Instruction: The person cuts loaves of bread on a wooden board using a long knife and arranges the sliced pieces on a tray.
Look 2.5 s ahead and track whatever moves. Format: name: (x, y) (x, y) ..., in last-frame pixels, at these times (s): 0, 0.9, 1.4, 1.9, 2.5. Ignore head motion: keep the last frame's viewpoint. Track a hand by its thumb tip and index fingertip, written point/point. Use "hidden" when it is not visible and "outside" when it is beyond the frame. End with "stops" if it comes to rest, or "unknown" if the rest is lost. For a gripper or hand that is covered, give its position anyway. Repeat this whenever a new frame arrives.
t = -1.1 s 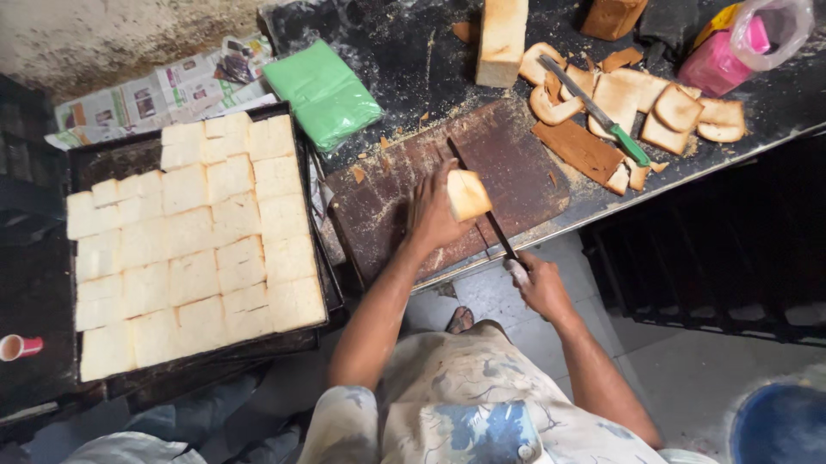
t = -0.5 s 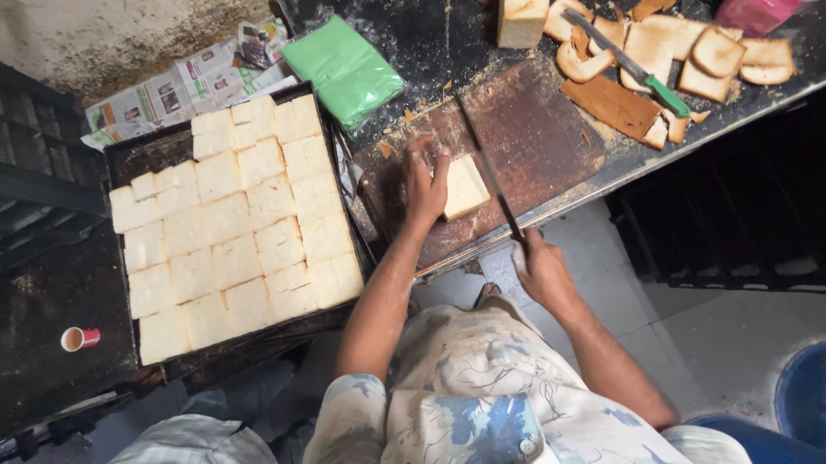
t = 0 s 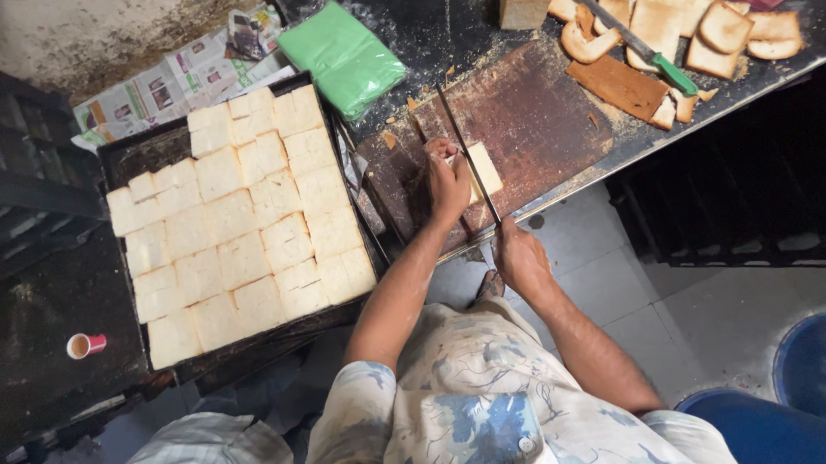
long dark-bladed knife: (474, 168) (467, 166) (470, 176) (475, 171) (565, 184)
small block of bread: (475, 173) (478, 180) (480, 180) (481, 174) (476, 197)
left hand: (459, 159)/(451, 146) (495, 156)/(486, 132) (496, 159)/(488, 139) (503, 147)/(491, 109) (463, 209)/(499, 169)
right hand: (497, 237)/(504, 232) (490, 221)/(496, 215) (489, 226)/(493, 222) (495, 228)/(500, 221) (563, 257)/(566, 254)

